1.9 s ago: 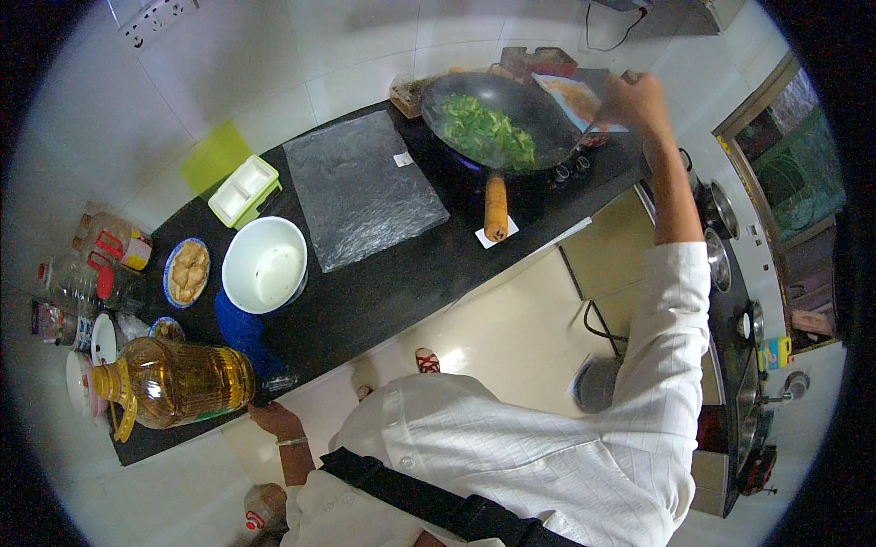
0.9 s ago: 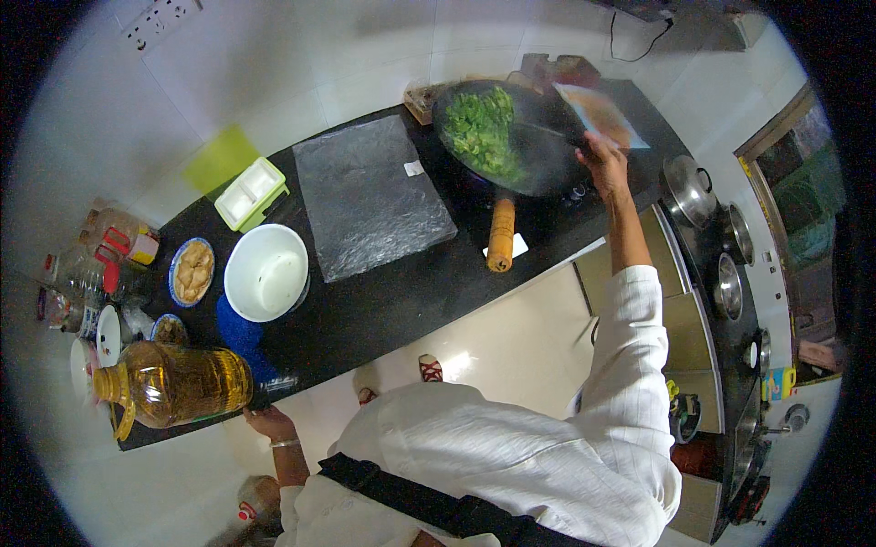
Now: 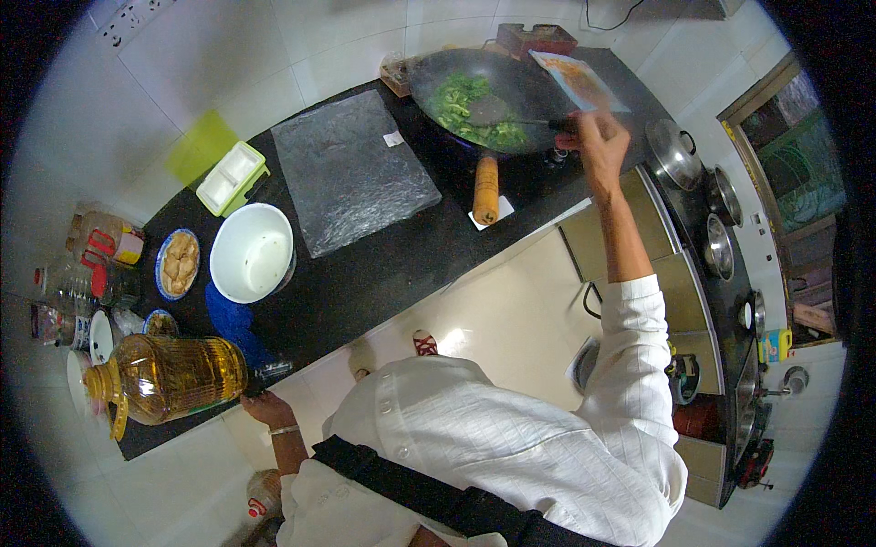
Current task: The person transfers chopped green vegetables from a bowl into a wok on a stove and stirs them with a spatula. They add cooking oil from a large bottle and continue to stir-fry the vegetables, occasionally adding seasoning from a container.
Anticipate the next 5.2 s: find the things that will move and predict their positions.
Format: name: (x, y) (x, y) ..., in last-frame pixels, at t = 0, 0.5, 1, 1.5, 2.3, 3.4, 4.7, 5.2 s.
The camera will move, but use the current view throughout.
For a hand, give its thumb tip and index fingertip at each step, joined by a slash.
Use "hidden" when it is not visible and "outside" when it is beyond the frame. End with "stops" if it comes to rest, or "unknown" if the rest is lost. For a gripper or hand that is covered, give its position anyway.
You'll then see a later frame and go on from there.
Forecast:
metal spatula with wooden handle: (527, 120) (531, 137) (531, 137) (531, 137) (531, 137) (535, 104) (515, 66) (514, 119)
left hand: (243, 394)/(245, 384) (249, 397)/(257, 392) (279, 422)/(284, 415) (293, 428)/(291, 419) (297, 430)/(301, 421) (278, 405)/(281, 390) (279, 398)/(289, 385) (282, 396)/(291, 386)
right hand: (584, 111)/(572, 114) (570, 167)/(578, 151) (563, 151)/(569, 151) (563, 159)/(569, 149) (564, 145)/(571, 139) (574, 85)/(564, 91) (538, 72)/(542, 68) (536, 121)/(531, 127)

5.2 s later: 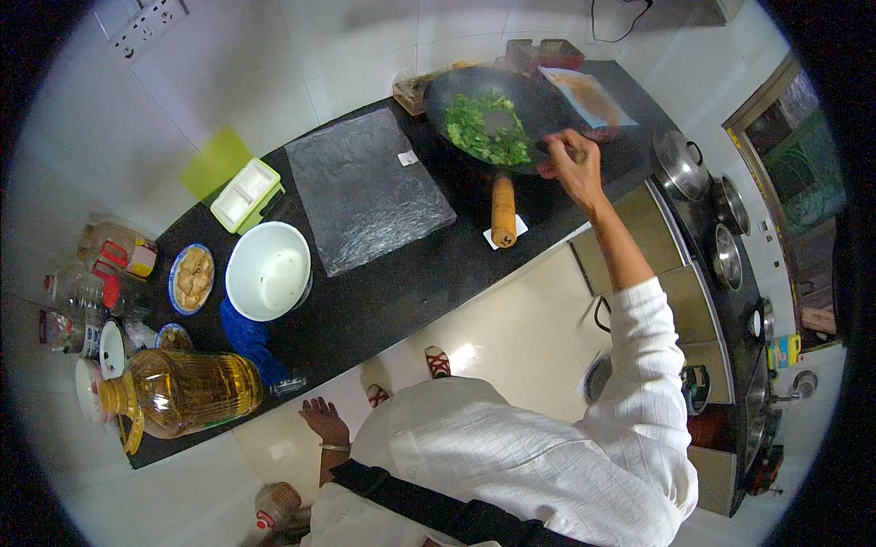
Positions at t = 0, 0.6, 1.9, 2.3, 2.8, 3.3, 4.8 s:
metal spatula with wooden handle: (531, 139) (545, 148) (527, 142) (569, 108) (560, 97) (533, 105) (538, 157)
left hand: (296, 410)/(304, 399) (295, 406)/(301, 396) (295, 403)/(302, 392) (294, 397)/(302, 385) (292, 398)/(301, 387) (296, 397)/(305, 387) (301, 393)/(311, 379)
right hand: (554, 142)/(548, 148) (567, 131)/(566, 144) (545, 138)/(545, 143) (580, 54)/(583, 42) (571, 57)/(574, 63) (557, 103)/(558, 98) (560, 163)/(562, 169)

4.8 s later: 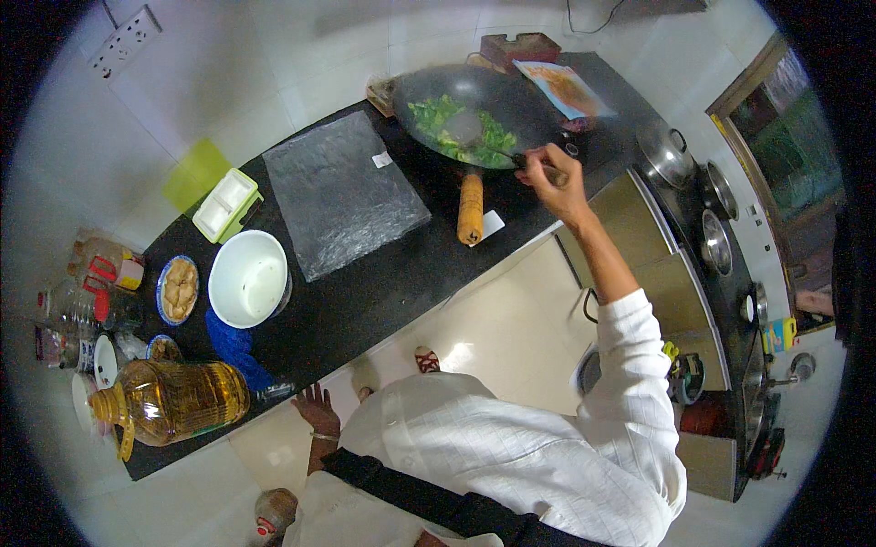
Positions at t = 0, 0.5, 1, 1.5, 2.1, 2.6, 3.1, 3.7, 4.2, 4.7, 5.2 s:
metal spatula with wooden handle: (500, 150) (513, 145) (496, 138) (476, 110) (502, 101) (488, 118) (495, 141) (523, 106) (525, 116) (524, 115) (499, 111)
left hand: (289, 402)/(298, 388) (288, 404)/(298, 393) (284, 404)/(293, 390) (285, 399)/(294, 387) (284, 400)/(294, 389) (290, 396)/(298, 386) (295, 398)/(305, 389) (301, 395)/(312, 383) (300, 398)/(309, 389) (307, 396)/(314, 384) (298, 402)/(307, 395)
right hand: (523, 154)/(525, 161) (543, 134)/(546, 149) (527, 132)/(532, 144) (510, 99)/(511, 108) (541, 81)/(540, 86) (524, 109)/(526, 117) (520, 140)/(526, 151) (554, 35)/(556, 48) (542, 71)/(544, 84) (556, 81)/(559, 85) (539, 126)/(532, 121)

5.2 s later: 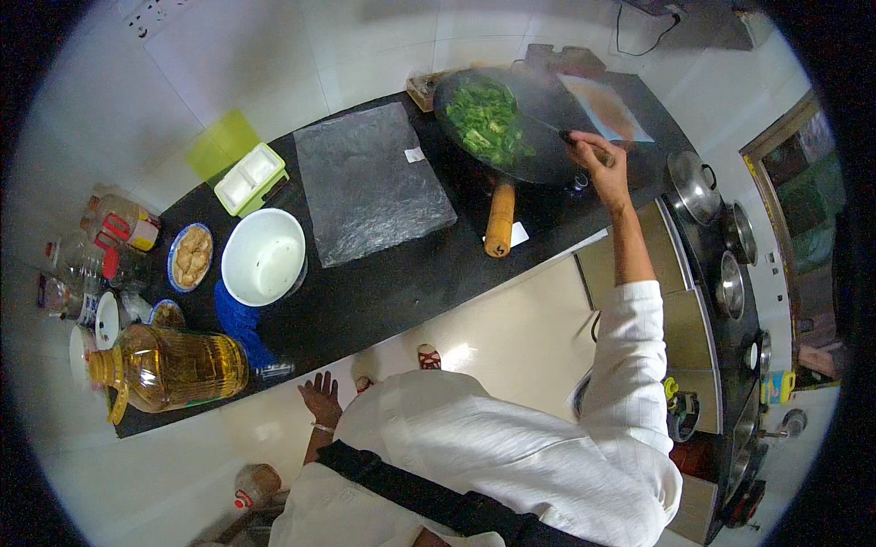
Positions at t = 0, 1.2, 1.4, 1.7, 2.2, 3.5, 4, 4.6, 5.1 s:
metal spatula with wooden handle: (545, 124) (557, 141) (545, 137) (546, 163) (539, 160) (526, 163) (550, 151) (576, 125) (588, 146)
left hand: (296, 383)/(306, 376) (297, 368)/(311, 359) stops
right hand: (583, 146)/(576, 139) (589, 129)/(585, 137) (584, 133)/(577, 138) (567, 164)/(563, 174) (563, 165)/(560, 171) (544, 165)/(541, 168) (573, 131)/(572, 144) (592, 72)/(597, 64) (607, 109)/(610, 108)

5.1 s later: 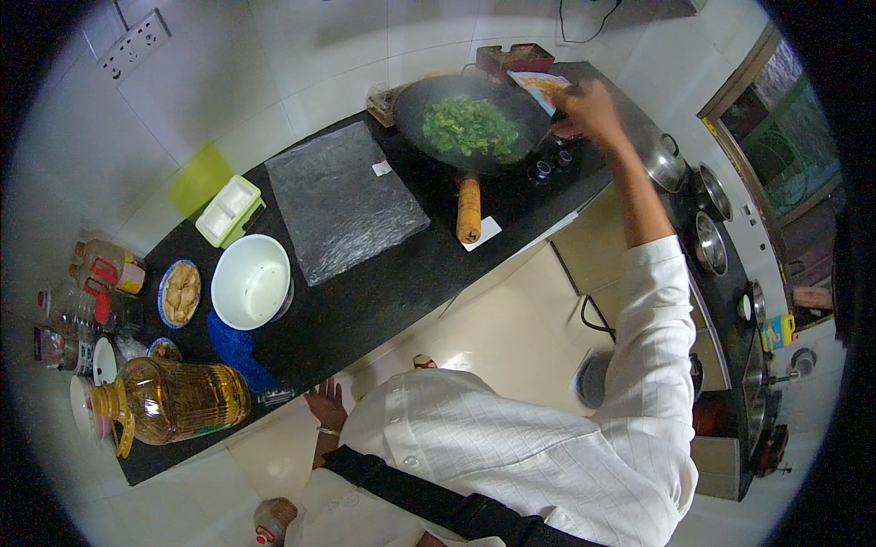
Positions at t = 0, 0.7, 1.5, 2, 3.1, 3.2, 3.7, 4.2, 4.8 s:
metal spatula with wooden handle: (543, 133) (552, 117) (512, 116) (509, 147) (512, 132) (522, 150) (514, 121) (501, 128) (493, 106)
right hand: (555, 95)/(559, 94) (582, 100)/(580, 100) (565, 137)/(559, 134) (548, 137)/(542, 145) (536, 112)/(540, 126) (541, 118)/(546, 133) (542, 108)/(540, 121) (523, 114)/(522, 127) (518, 96)/(515, 103)

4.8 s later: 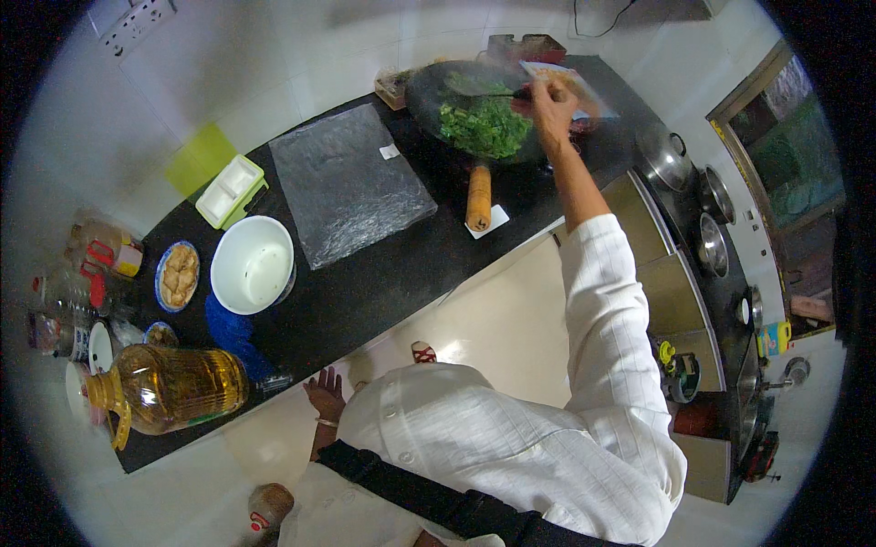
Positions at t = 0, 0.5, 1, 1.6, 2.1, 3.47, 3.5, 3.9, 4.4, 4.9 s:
metal spatula with wooden handle: (501, 94) (497, 122) (509, 106) (514, 133) (520, 154) hidden hidden hidden hidden hidden
large yellow cooking oil bottle: (172, 387) (172, 387) (172, 387) (172, 387) (172, 387) (190, 502) (194, 508) (269, 512) (299, 493) (308, 498)
left hand: (301, 382)/(311, 373) (299, 391)/(310, 383) (298, 388)/(310, 377) (303, 388)/(311, 377) (168, 458)/(159, 458) (143, 546)/(136, 519) outside/(141, 524) (247, 531)/(248, 523) (297, 504)/(297, 501) (309, 513)/(307, 508)
right hand: (526, 86)/(523, 93) (520, 116)/(520, 123) (535, 82)/(532, 90) (543, 127)/(541, 129) (549, 174)/(550, 161) (335, 404)/(329, 404) (334, 404)/(328, 404) (305, 414)/(305, 413) (289, 452)/(292, 450) (289, 456)/(290, 453)

